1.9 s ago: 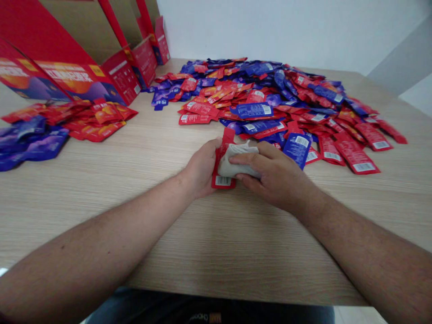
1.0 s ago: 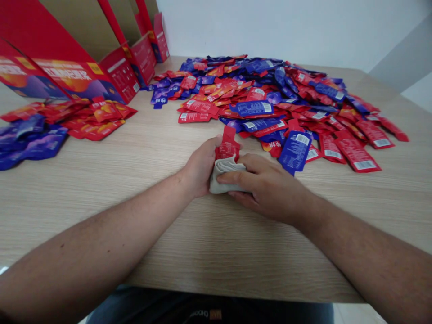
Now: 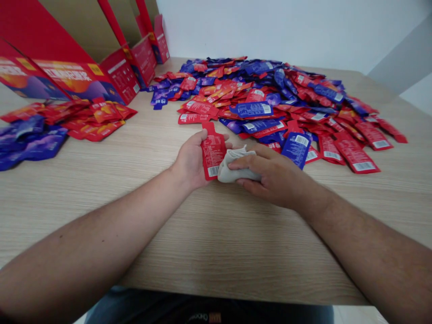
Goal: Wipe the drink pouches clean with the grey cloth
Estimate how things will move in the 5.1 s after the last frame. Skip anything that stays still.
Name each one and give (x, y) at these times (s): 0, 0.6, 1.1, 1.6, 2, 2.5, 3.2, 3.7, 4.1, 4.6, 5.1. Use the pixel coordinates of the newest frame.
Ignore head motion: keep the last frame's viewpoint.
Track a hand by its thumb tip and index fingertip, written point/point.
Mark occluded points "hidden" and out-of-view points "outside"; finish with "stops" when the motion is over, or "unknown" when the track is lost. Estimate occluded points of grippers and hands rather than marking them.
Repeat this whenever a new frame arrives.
red drink pouch: (214, 155) (214, 153) (215, 153) (222, 159) (222, 159) (227, 169) (228, 175) stops
grey cloth: (237, 167) (245, 153) (243, 154) (228, 173) (227, 176) (251, 144) (247, 151) (254, 143) (254, 142) (252, 142) (250, 149)
left hand: (207, 132)/(227, 134) (207, 131)/(224, 134) (210, 132)/(228, 135) (215, 133)/(238, 144) (208, 130)/(243, 143) (217, 133)/(251, 152) (219, 130)/(251, 160) (222, 131)/(251, 166) stops
right hand: (241, 177)/(229, 165) (244, 164)/(236, 151) (243, 168)/(233, 153) (232, 183)/(220, 173) (233, 184)/(220, 176) (245, 161)/(239, 144) (248, 162)/(238, 146) (251, 156)/(245, 140) (251, 156)/(243, 141) (252, 156)/(244, 140) (249, 159)/(241, 142)

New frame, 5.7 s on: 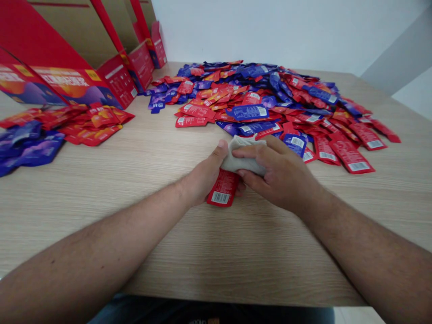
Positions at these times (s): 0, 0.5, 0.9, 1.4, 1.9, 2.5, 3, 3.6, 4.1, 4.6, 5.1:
red drink pouch: (225, 177) (224, 175) (223, 171) (222, 168) (223, 166) (224, 166) (225, 175) (222, 174) (214, 167) stops
grey cloth: (242, 156) (239, 157) (231, 173) (229, 175) (223, 187) (225, 182) (244, 150) (239, 159) (233, 179) (236, 167) (236, 183)
left hand: (221, 135)/(249, 164) (219, 135)/(250, 152) (216, 135)/(246, 150) (213, 135)/(243, 148) (213, 134)/(242, 150) (215, 134)/(244, 148) (222, 135)/(249, 155) (227, 145)/(236, 150) (220, 143)/(237, 147) (216, 142)/(235, 147) (215, 142)/(230, 146)
right hand: (244, 166)/(234, 150) (239, 173)/(228, 161) (234, 186)/(220, 177) (233, 188)/(218, 181) (231, 194)/(216, 190) (233, 190)/(218, 184) (244, 165)/(233, 151) (243, 172)/(229, 162) (240, 188)/(223, 181) (241, 181)/(226, 173) (245, 191)/(227, 189)

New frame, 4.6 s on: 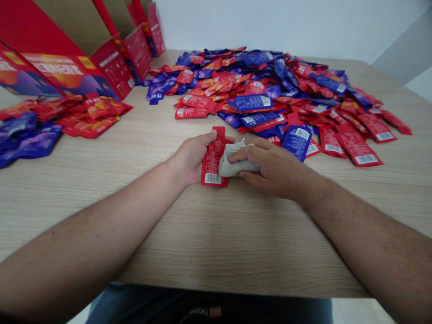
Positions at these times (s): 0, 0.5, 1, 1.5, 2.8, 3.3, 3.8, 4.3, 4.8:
red drink pouch: (215, 159) (215, 160) (220, 161) (222, 157) (226, 165) (226, 168) (229, 168) (227, 170) (223, 166)
grey cloth: (238, 159) (238, 177) (229, 168) (226, 171) (241, 146) (242, 144) (255, 132) (246, 142) (238, 153)
left hand: (218, 134)/(237, 139) (216, 134)/(232, 137) (220, 135)/(239, 137) (216, 129)/(240, 136) (217, 124)/(250, 132) (220, 128)/(251, 139) (224, 123)/(250, 154) (222, 125)/(249, 144) (217, 124)/(250, 140)
right hand: (243, 174)/(227, 166) (247, 185)/(228, 182) (235, 179)/(218, 172) (233, 181)/(216, 177) (241, 161)/(227, 149) (245, 157)/(231, 144) (250, 149)/(243, 130) (246, 155)/(236, 140) (238, 170)/(224, 158)

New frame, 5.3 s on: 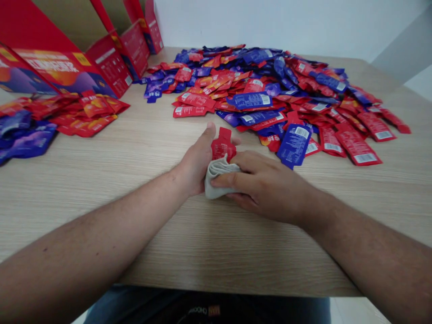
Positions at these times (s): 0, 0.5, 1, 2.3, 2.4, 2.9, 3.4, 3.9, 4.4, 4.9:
red drink pouch: (222, 157) (217, 158) (215, 154) (224, 170) (224, 172) (219, 168) (225, 167) stops
grey cloth: (222, 178) (237, 159) (238, 154) (263, 130) (269, 126) (234, 156) (239, 149) (241, 148) (233, 160) (232, 157)
left hand: (213, 121)/(242, 139) (215, 128)/(233, 134) (216, 131)/(230, 130) (231, 127)/(225, 139) (229, 130)/(224, 142) (220, 129)/(223, 139) (223, 121)/(249, 135) (231, 129)/(247, 137) (222, 119)/(249, 138) (222, 119)/(253, 139)
right hand: (231, 187)/(214, 181) (241, 174)/(224, 165) (239, 170)/(225, 159) (260, 139)/(257, 121) (266, 134)/(263, 115) (237, 170)/(224, 157) (238, 166)/(228, 153) (240, 162)/(231, 145) (235, 175)/(221, 166) (237, 171)/(224, 161)

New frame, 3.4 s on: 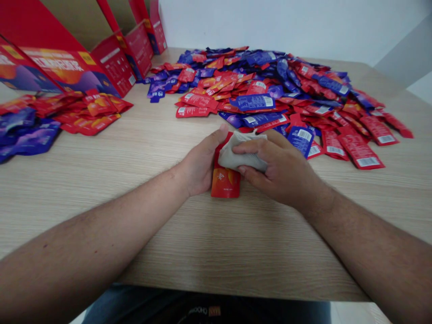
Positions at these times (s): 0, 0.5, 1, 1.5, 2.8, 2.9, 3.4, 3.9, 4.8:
grey cloth: (242, 150) (243, 150) (235, 161) (235, 159) (224, 186) (227, 178) (239, 152) (236, 157) (248, 145)
left hand: (226, 122)/(252, 137) (234, 130)/(250, 139) (225, 121)/(251, 139) (225, 121)/(256, 141) (222, 121)/(244, 141) (222, 122)/(244, 141) (223, 121)/(258, 139) (225, 122)/(257, 141) (226, 124)/(252, 149)
right hand: (240, 168)/(230, 154) (242, 163)/(234, 146) (237, 176)/(223, 167) (239, 172)/(226, 162) (235, 193)/(217, 192) (235, 190)/(217, 186) (240, 170)/(226, 156) (241, 168)/(228, 158) (249, 157)/(239, 142)

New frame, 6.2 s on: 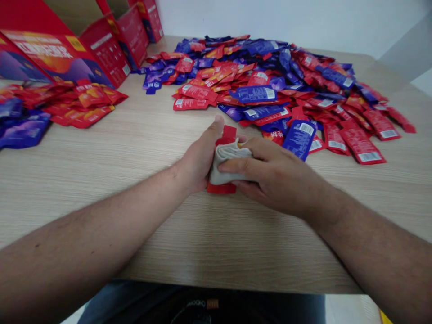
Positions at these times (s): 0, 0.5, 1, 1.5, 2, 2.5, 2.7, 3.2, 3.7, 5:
red drink pouch: (224, 161) (225, 158) (226, 165) (226, 166) (225, 161) (226, 167) (226, 167) (227, 169) (226, 169) (217, 155)
grey cloth: (229, 164) (226, 179) (239, 146) (234, 156) (228, 170) (252, 134) (254, 131) (257, 130) (258, 129) (241, 158)
left hand: (220, 114)/(252, 132) (217, 114)/(249, 134) (223, 113)/(260, 133) (223, 114)/(257, 135) (223, 111)/(254, 138) (224, 115)/(253, 141) (223, 114)/(252, 142) (228, 113)/(253, 145) (228, 114)/(251, 146) (218, 120)/(233, 127)
right hand: (236, 178)/(219, 172) (235, 187)/(217, 186) (239, 165)/(227, 154) (238, 169)/(225, 159) (236, 181)/(219, 176) (248, 151)/(238, 133) (251, 146)/(243, 128) (251, 146)/(243, 128) (253, 145)/(244, 126) (243, 170)/(230, 161)

